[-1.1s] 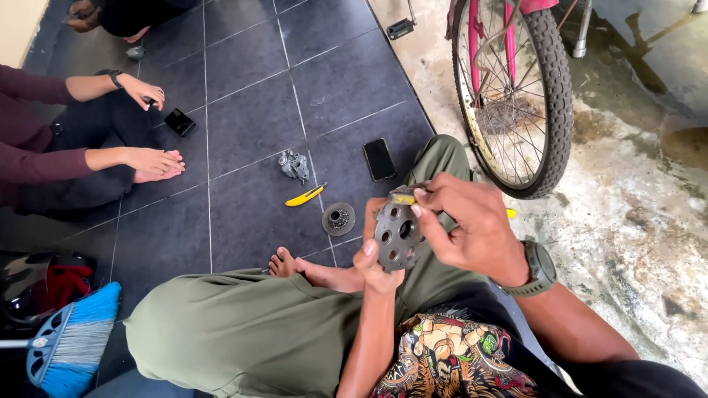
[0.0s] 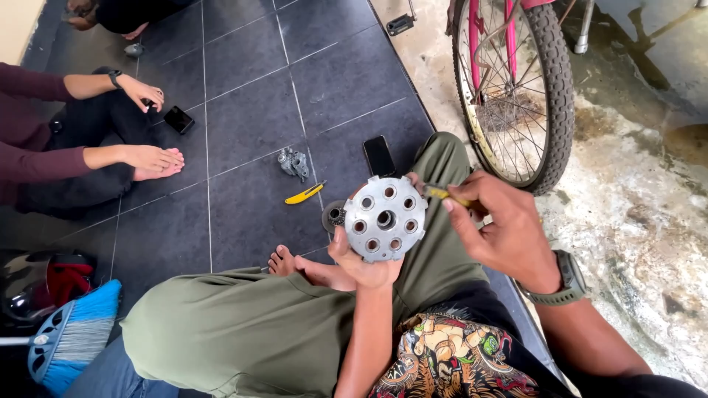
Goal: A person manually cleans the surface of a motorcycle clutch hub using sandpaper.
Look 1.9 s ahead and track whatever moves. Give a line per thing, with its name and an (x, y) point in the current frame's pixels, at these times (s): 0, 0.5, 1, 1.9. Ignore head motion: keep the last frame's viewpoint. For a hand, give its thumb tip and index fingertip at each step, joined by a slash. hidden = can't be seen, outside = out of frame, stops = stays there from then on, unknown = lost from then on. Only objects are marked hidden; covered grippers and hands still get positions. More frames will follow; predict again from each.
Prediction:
round silver clutch hub: (385, 219) (397, 222) (373, 213) (370, 212)
small yellow-handled cleaning tool: (438, 193) (416, 186) (412, 221) (412, 222)
left hand: (336, 230)/(371, 183) (334, 235)/(369, 186) (322, 227)/(364, 175) (319, 227)/(357, 174)
right hand: (449, 199)/(450, 199) (429, 188)/(432, 198) (428, 222)/(439, 236) (424, 227)/(434, 237)

